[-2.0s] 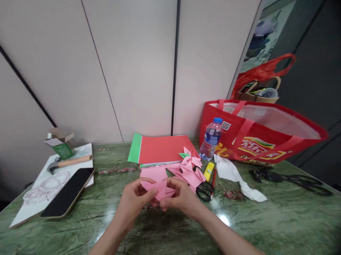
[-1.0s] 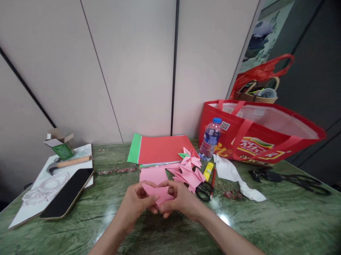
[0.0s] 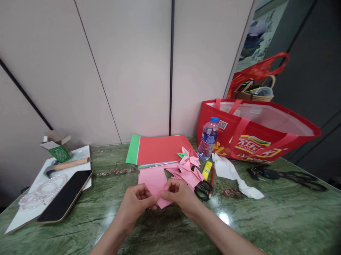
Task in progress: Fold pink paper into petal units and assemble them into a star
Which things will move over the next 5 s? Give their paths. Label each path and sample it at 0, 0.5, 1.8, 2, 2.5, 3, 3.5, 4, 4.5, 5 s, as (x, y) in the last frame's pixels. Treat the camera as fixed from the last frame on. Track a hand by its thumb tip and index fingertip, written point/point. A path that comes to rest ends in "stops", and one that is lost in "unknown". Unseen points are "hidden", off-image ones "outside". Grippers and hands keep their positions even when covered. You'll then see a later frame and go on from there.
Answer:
folded pink paper petal unit: (160, 195) (160, 195) (159, 187) (172, 173) (178, 163) (188, 168) stops
pink square paper sheet: (152, 176) (152, 176) (152, 176) (152, 176) (152, 176) (151, 181) (151, 179) (146, 183) (154, 174) (151, 183)
left hand: (161, 197)/(159, 197) (159, 195)/(157, 195) (149, 183)/(148, 177) (150, 192)/(151, 175) (148, 195)/(154, 184) (147, 187)/(153, 187) (147, 178)/(147, 172) (146, 181)/(146, 171) (150, 182)/(146, 164) (151, 183)/(150, 173)
right hand: (159, 195)/(165, 192) (163, 183)/(164, 194) (159, 189)/(164, 188) (171, 174)/(178, 172) (178, 168)/(182, 170) (174, 172)/(174, 173) (174, 186)/(163, 174) (164, 197)/(154, 190) (167, 180)/(169, 185) (165, 185)/(166, 178)

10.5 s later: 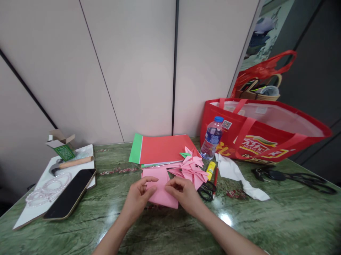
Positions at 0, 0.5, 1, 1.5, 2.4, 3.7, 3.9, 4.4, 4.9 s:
pink square paper sheet: (162, 195) (161, 189) (161, 190) (162, 190) (162, 190) (161, 190) (162, 191) (160, 188) (158, 187)
left hand: (159, 188)/(158, 181) (163, 188)/(164, 186) (164, 190)/(163, 194) (159, 187)/(159, 187) (157, 186)/(157, 192) (156, 186)/(159, 184) (156, 186)/(159, 182) (154, 184)/(156, 182) (152, 183)/(153, 180)
right hand: (166, 188)/(165, 190) (167, 184)/(167, 186) (166, 183)/(168, 187) (167, 182)/(167, 185) (166, 183)/(167, 186) (162, 200)/(163, 184) (162, 199)/(163, 187) (163, 194)/(164, 187) (164, 191)/(168, 183)

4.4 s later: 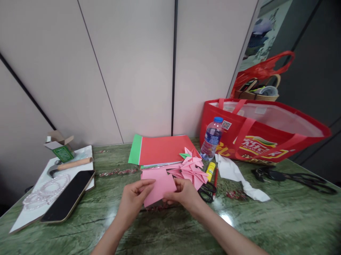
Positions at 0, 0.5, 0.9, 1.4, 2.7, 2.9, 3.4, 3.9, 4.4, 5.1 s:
pink square paper sheet: (159, 189) (157, 188) (156, 187) (160, 193) (153, 186) (156, 187) (153, 186) (154, 188) (158, 187) (159, 184)
left hand: (153, 186)/(156, 184) (152, 184)/(153, 181) (150, 183)/(151, 180) (157, 189)/(157, 180) (156, 193)/(154, 191) (159, 195)/(158, 195) (155, 194)/(154, 194) (156, 197)/(155, 194) (149, 190)/(145, 186) (147, 178)/(149, 185)
right hand: (163, 196)/(164, 188) (163, 192)/(167, 184) (166, 187)/(169, 182) (163, 201)/(166, 183) (165, 194)/(168, 181) (164, 195)/(167, 183) (164, 194)/(167, 181) (163, 197)/(163, 184) (165, 193)/(167, 180) (166, 191)/(168, 181)

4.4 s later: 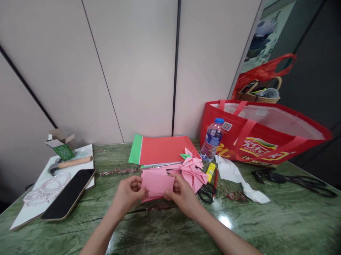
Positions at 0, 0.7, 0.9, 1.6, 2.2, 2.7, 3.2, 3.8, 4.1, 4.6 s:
pink square paper sheet: (158, 186) (159, 183) (159, 183) (159, 183) (162, 184) (164, 187) (158, 182) (164, 183) (167, 185) (168, 192)
left hand: (149, 190)/(145, 185) (148, 177)/(149, 185) (150, 178)/(148, 189) (151, 179)/(157, 182) (151, 178)/(159, 181) (162, 197)/(164, 188) (163, 197)/(165, 188) (157, 184)/(160, 187) (164, 195)/(164, 185) (162, 191)/(164, 186)
right hand: (165, 193)/(167, 180) (166, 190)/(168, 181) (167, 190)/(169, 181) (168, 190)/(169, 184) (172, 188)/(169, 178) (173, 187)/(167, 177) (169, 194)/(159, 194) (166, 191)/(165, 191) (166, 188)/(166, 188) (165, 191)/(168, 187)

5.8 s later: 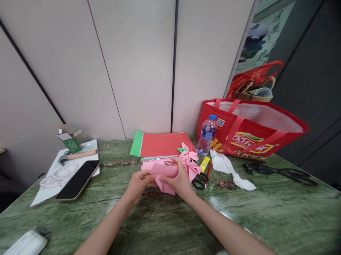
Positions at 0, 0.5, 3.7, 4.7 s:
pink square paper sheet: (165, 175) (166, 179) (164, 169) (162, 167)

